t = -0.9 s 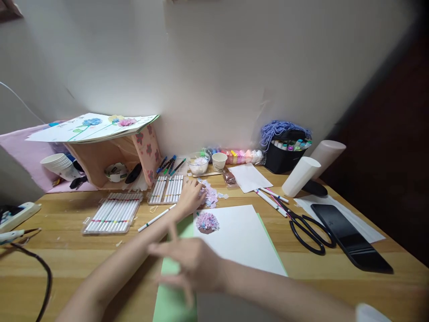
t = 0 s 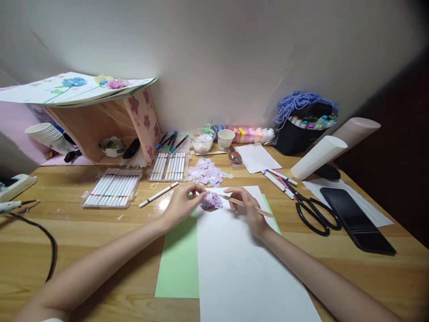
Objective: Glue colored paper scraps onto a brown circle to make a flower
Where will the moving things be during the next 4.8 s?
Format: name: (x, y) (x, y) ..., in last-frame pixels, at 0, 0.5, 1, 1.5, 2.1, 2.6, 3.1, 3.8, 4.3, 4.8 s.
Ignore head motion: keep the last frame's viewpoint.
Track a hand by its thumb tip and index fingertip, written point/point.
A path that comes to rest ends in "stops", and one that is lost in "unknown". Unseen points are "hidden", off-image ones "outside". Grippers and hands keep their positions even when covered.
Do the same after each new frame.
wooden craft stick: (247, 206) (244, 215) (244, 216) (242, 214) (244, 215) (242, 213) (242, 200) (243, 204) (244, 191) (246, 191)
small pastel paper scrap: (204, 191) (215, 209) (218, 210) (218, 209) (219, 207) (218, 207) (219, 205) hidden hidden hidden
left hand: (206, 192)/(206, 195) (212, 207)/(213, 207) (216, 210)/(216, 208) (217, 209)/(218, 206) (216, 207)/(217, 203) (217, 212)/(216, 216) (224, 237)/(213, 240) (222, 238)/(211, 241) (203, 180)/(202, 179) (204, 178)/(202, 180)
right hand: (242, 193)/(227, 195) (238, 203)/(233, 219) (237, 205)/(232, 221) (236, 203)/(232, 217) (237, 203)/(232, 216) (236, 200)/(233, 215) (237, 187)/(233, 203) (237, 189)/(233, 205) (242, 177)/(237, 193) (245, 176)/(239, 193)

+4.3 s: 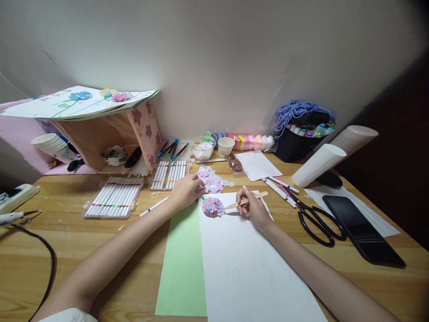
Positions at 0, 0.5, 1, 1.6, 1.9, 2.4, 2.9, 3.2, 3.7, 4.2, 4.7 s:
wooden craft stick: (246, 200) (248, 200) (247, 201) (246, 207) (245, 207) (245, 205) (242, 208) (249, 206) (252, 226) (243, 226) (240, 223)
small pastel paper scrap: hidden hidden (200, 177) (227, 212) (226, 213) (225, 210) (223, 212) (219, 215) (218, 213) (219, 214) hidden
left hand: (205, 188)/(204, 188) (205, 187)/(204, 188) (203, 178)/(202, 180) (218, 214)/(226, 211) (218, 218)/(228, 216) (224, 208)/(223, 211) (221, 210)/(220, 214) (217, 217)/(217, 221) (215, 214)/(215, 216) (216, 213)/(215, 215) (213, 201)/(211, 204)
right hand: (243, 185)/(239, 202) (246, 185)/(241, 202) (246, 186)/(240, 203) (232, 206)/(234, 213) (228, 215)/(237, 215) (229, 212)/(238, 214) (227, 216)/(234, 218) (247, 202)/(234, 204) (250, 218)/(244, 229) (239, 218)/(235, 231) (236, 216)/(233, 227)

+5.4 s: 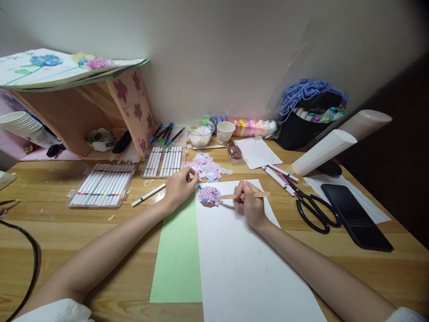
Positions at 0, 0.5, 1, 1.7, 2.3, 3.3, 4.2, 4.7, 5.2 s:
wooden craft stick: (245, 196) (249, 195) (249, 194) (248, 207) (250, 203) (251, 204) (240, 195) (240, 195) (248, 204)
small pastel paper scrap: hidden hidden (199, 172) hidden hidden hidden (220, 199) (220, 198) (219, 208)
left hand: (197, 173)/(195, 178) (201, 173)/(200, 175) (201, 172)/(198, 175) (215, 206)/(214, 208) (216, 211)/(214, 212) (213, 214)/(211, 215) (217, 202)/(217, 203) (221, 202)/(215, 205) (214, 208)/(213, 211)
right hand: (242, 180)/(237, 198) (250, 179)/(242, 197) (253, 178)/(243, 195) (253, 191)/(244, 212) (261, 189)/(248, 209) (261, 189)/(248, 209) (224, 202)/(234, 199) (224, 202)/(234, 200) (257, 186)/(248, 215)

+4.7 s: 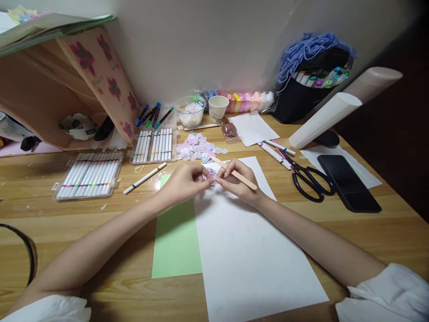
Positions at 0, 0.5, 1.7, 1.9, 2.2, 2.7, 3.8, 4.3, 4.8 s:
wooden craft stick: (234, 173) (243, 182) (239, 190) (238, 188) (238, 182) (239, 173) (244, 167) (245, 169) (246, 171)
small pastel paper scrap: (214, 178) (214, 189) (215, 185) (214, 185) (214, 185) hidden hidden hidden hidden
small pastel paper scrap: hidden hidden hidden hidden hidden hidden hidden (197, 163) (203, 178)
left hand: (214, 182)/(210, 185) (208, 189)/(208, 192) (210, 186)/(207, 187) (217, 201)/(210, 205) (225, 222)/(215, 226) (224, 223)/(215, 227) (195, 152)/(192, 155) (196, 158)/(194, 161) (200, 179)/(197, 181)
right hand: (217, 181)/(228, 178) (251, 162)/(243, 192) (235, 181)/(236, 198) (235, 177)/(236, 196) (235, 168)/(235, 190) (243, 154)/(238, 181) (247, 150)/(242, 173) (248, 151)/(242, 175) (250, 154)/(244, 179)

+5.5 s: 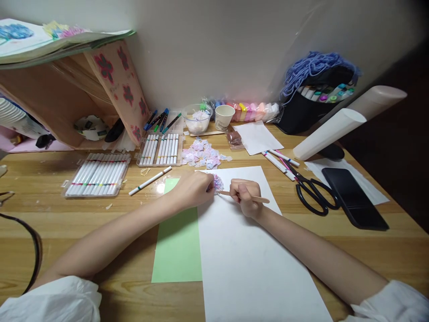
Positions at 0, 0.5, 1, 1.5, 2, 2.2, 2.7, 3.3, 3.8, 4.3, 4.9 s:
wooden craft stick: (243, 197) (241, 195) (240, 184) (248, 175) (249, 177) (249, 177) (250, 179) (249, 180) (249, 180) (249, 182) (247, 189)
small pastel paper scrap: hidden hidden hidden hidden hidden hidden hidden hidden (207, 166) (199, 207) (201, 202)
left hand: (211, 188)/(210, 191) (212, 186)/(210, 188) (209, 173)/(206, 174) (207, 160)/(203, 162) (212, 158)/(208, 162) (215, 163)/(210, 165) (210, 152)/(208, 156) (209, 159)/(205, 162) (207, 163)/(204, 166) (195, 203)/(193, 205) (197, 199)/(195, 200)
right hand: (239, 183)/(240, 204) (236, 182)/(236, 203) (235, 168)/(235, 192) (253, 157)/(245, 181) (252, 159)/(245, 182) (251, 160)/(244, 183) (252, 161)/(243, 185) (251, 162)/(242, 187) (252, 163)/(242, 188) (253, 164)/(242, 190) (248, 172)/(239, 197)

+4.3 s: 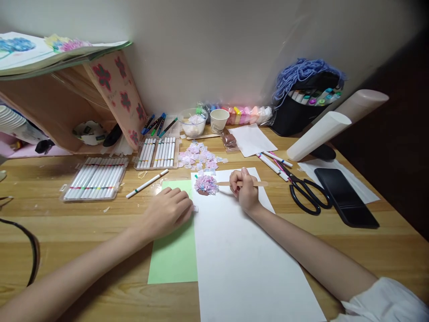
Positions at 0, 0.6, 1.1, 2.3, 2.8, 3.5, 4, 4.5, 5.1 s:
wooden craft stick: (242, 183) (240, 190) (239, 196) (228, 204) (227, 203) (225, 199) (212, 178) (235, 178) (240, 187)
small pastel paper scrap: (195, 208) (197, 204) (203, 209) (201, 192) (200, 191) (199, 190) hidden hidden hidden
left hand: (190, 205)/(189, 207) (193, 201)/(191, 202) (200, 213)/(197, 213) (197, 193)/(196, 194) (196, 190)/(195, 192) (196, 187)/(194, 185) (203, 203)/(196, 182) (195, 180)/(194, 173) (202, 171)/(199, 173)
right hand: (245, 166)/(235, 191) (240, 174)/(233, 198) (237, 183)/(233, 204) (221, 199)/(222, 211) (219, 198)/(221, 209) (215, 193)/(218, 206) (206, 168)/(214, 189) (233, 162)/(230, 184) (235, 173)/(231, 192)

